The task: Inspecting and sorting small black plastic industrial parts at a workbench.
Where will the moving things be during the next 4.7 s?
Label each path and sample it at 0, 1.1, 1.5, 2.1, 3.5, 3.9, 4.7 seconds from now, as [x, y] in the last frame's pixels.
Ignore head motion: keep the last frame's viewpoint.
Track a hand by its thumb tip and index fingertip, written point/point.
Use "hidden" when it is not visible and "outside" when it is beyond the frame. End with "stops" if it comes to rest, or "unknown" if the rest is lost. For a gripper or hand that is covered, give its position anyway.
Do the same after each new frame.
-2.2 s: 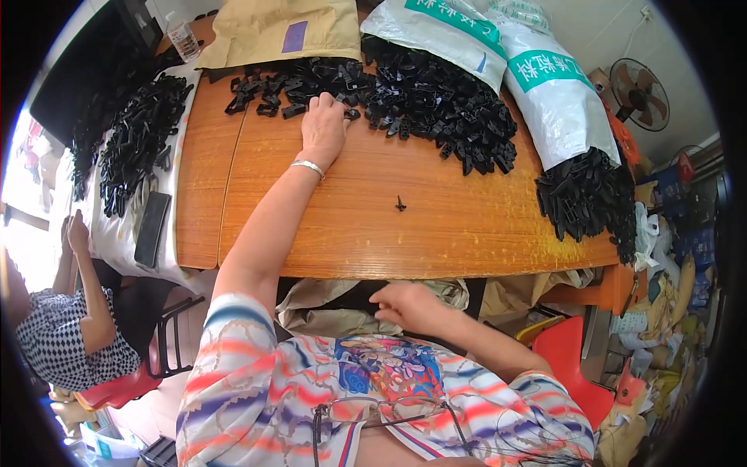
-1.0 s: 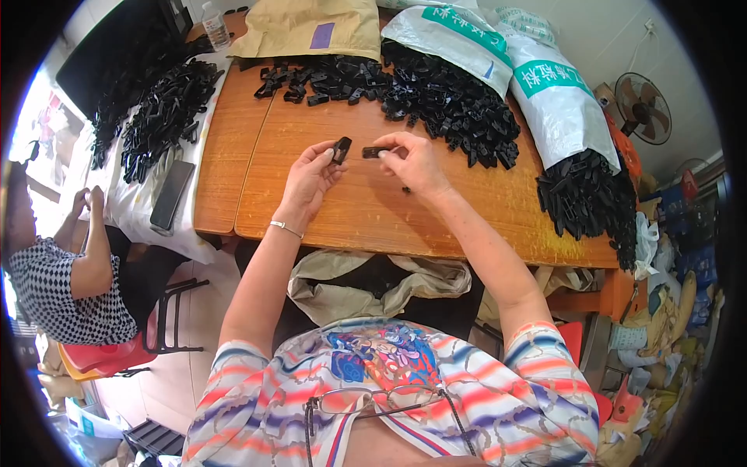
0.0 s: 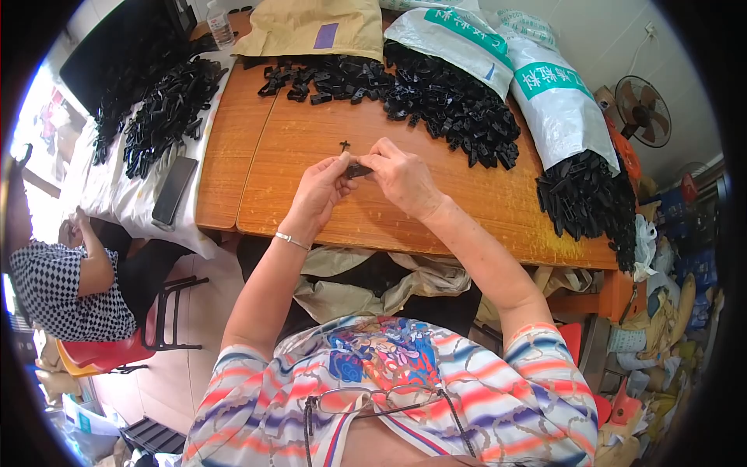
black plastic frame clip: hidden hidden [344, 127] [339, 148] [357, 171] [364, 172] [364, 180]
black plastic insert: hidden hidden hidden hidden [410, 153] [402, 152] [375, 180]
left hand: [348, 159]/[356, 158] [316, 110]/[313, 88] [336, 129]/[340, 120] [335, 147]/[337, 140] [357, 180]/[359, 163] [362, 182]/[361, 166] [364, 179]/[364, 174]
right hand: [374, 168]/[364, 161] [383, 289]/[378, 270] [408, 179]/[408, 174] [413, 130]/[412, 125] [413, 158]/[418, 153] [405, 159]/[403, 146] [371, 186]/[368, 171]

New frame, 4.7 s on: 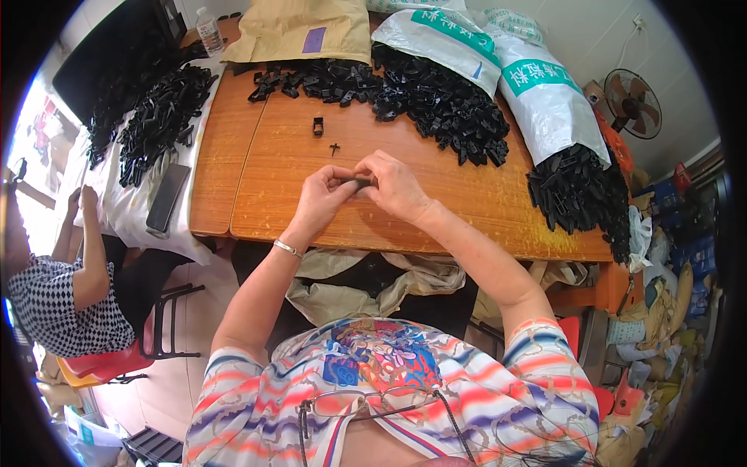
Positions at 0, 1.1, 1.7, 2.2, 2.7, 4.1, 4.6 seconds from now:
black plastic frame clip: [317, 126] [323, 122] [317, 134] [343, 149] [368, 173] [345, 154] hidden
black plastic insert: hidden hidden hidden [365, 141] [369, 147] [351, 158] hidden
left hand: [354, 182]/[354, 177] [326, 130]/[313, 121] [321, 142]/[310, 136] [340, 151]/[335, 138] [356, 161]/[366, 153] [355, 154]/[354, 144] [337, 114]/[336, 113]
right hand: [361, 188]/[359, 173] [378, 278]/[378, 264] [381, 119]/[392, 113] [369, 150]/[372, 140] [369, 155]/[371, 140] [352, 172]/[360, 158] [377, 127]/[381, 120]

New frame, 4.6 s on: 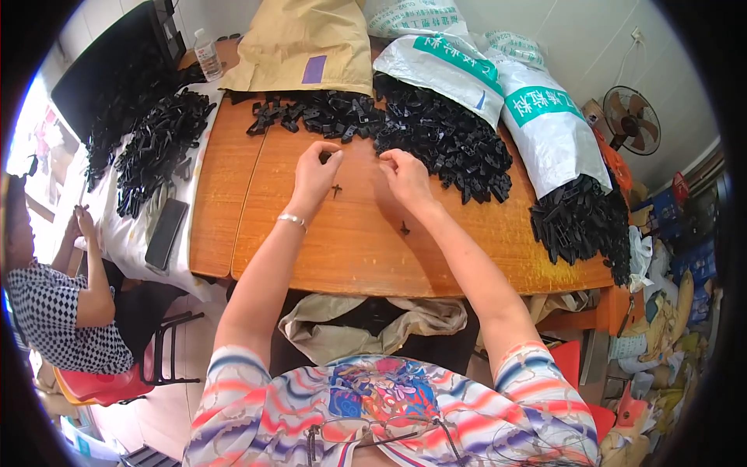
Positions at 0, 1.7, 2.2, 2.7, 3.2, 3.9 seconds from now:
black plastic frame clip: hidden [335, 177] [352, 219] [343, 189] [346, 178] [350, 187]
black plastic insert: hidden [366, 181] [364, 197] [372, 187] stops
left hand: [337, 151]/[336, 150] [346, 183]/[336, 168] [349, 198]/[355, 200] [344, 186]/[347, 174] [348, 181]/[350, 166] [354, 194]/[356, 173]
right hand: [378, 165]/[382, 157] [366, 189]/[368, 179] [362, 204]/[365, 189] [370, 199]/[374, 184] stops

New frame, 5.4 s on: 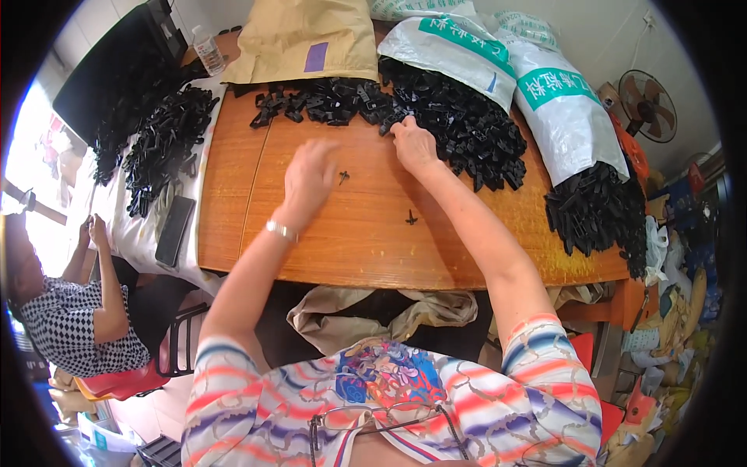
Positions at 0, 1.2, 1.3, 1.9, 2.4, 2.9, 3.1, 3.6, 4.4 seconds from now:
black plastic frame clip: hidden [361, 174] [364, 175] [354, 211] hidden hidden hidden hidden hidden
black plastic insert: hidden [376, 183] [379, 184] [364, 218] hidden hidden hidden hidden hidden
black plastic frame clip: hidden [312, 129] [312, 129] [312, 129] [316, 124] [314, 140] [316, 153] [354, 190] [350, 212]
black plastic insert: hidden hidden hidden hidden hidden [389, 144] [389, 163] [379, 174] [371, 197]
left hand: [331, 161]/[335, 147] [361, 184]/[363, 165] [362, 186]/[364, 167] [364, 212]/[365, 203] [317, 130]/[313, 117] [319, 145]/[309, 137] [331, 152]/[321, 149] [353, 176]/[357, 164] [346, 182]/[362, 181]
right hand: [396, 137]/[392, 129] [375, 194]/[380, 177] [375, 196]/[380, 180] [364, 231]/[371, 215] [380, 136]/[385, 128] [388, 148]/[391, 138] [387, 169]/[397, 161] [380, 180]/[387, 175] [377, 203]/[369, 193]

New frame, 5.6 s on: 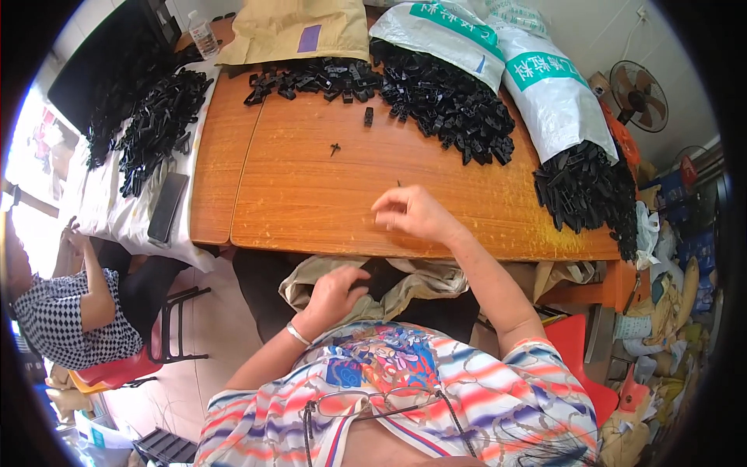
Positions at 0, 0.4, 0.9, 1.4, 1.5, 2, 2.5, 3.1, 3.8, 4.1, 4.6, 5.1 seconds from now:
black plastic insert: [369, 117] [372, 120] [370, 135] [364, 146] [358, 150] [344, 174] [360, 201] hidden hidden hidden hidden hidden
black plastic frame clip: hidden hidden hidden [314, 122] [319, 135] [333, 175] [354, 200] hidden hidden hidden hidden hidden
black plastic frame clip: hidden hidden hidden hidden hidden hidden hidden hidden [333, 110] [343, 127] [354, 154] [366, 186]
black plastic insert: hidden hidden hidden hidden hidden hidden hidden hidden [396, 135] [376, 134] [369, 152] [377, 187]
left hand: [365, 289]/[365, 275] [314, 183]/[317, 174] [285, 95]/[292, 88] [306, 118]/[312, 115] [307, 128]/[320, 124] [327, 152]/[342, 159] [349, 200]/[354, 180] [328, 114]/[328, 103] [328, 111]/[327, 115] [328, 123]/[336, 121] [348, 140]/[362, 139] [362, 184]/[367, 167]
right hand: [379, 219]/[376, 212] [381, 124]/[375, 115] [370, 144]/[371, 131] [360, 159]/[365, 148] [363, 157]/[363, 144] [356, 177]/[344, 163] [357, 208]/[357, 191] [393, 207]/[394, 199] [398, 140]/[402, 128] [384, 140]/[379, 123] [377, 159]/[371, 145] [372, 197]/[376, 182]

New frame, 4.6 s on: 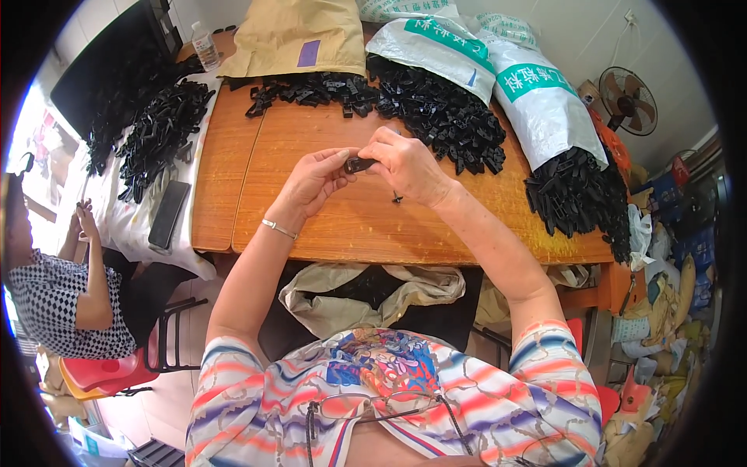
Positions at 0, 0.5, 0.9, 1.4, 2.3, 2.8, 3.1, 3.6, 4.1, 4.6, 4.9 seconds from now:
black plastic frame clip: [351, 165] [363, 196] hidden hidden hidden hidden hidden hidden hidden hidden hidden
black plastic insert: [365, 162] [373, 196] hidden hidden hidden hidden hidden hidden hidden hidden hidden
black plastic insert: [389, 134] [389, 134] [389, 134] [383, 139] [365, 203] [362, 208] [367, 217] hidden hidden hidden hidden
black plastic frame clip: hidden hidden hidden [343, 120] [353, 205] [355, 208] [359, 214] hidden hidden hidden hidden
left hand: [346, 151]/[359, 150] [359, 193]/[364, 178] [346, 119]/[331, 111] [340, 121]/[334, 113] [351, 211]/[351, 197] [359, 217]/[359, 199] [364, 220]/[362, 204] [364, 266]/[364, 255] [361, 289]/[354, 285] [347, 320]/[340, 319] [350, 326]/[341, 326]
right hand: [374, 169]/[367, 155] [368, 206]/[372, 191] [377, 243]/[373, 230] [383, 145]/[383, 134] [365, 210]/[362, 198] [363, 212]/[360, 201] [355, 223]/[363, 211] [371, 269]/[371, 256] [384, 275]/[382, 265] [374, 298]/[379, 293] [349, 279]/[352, 258]

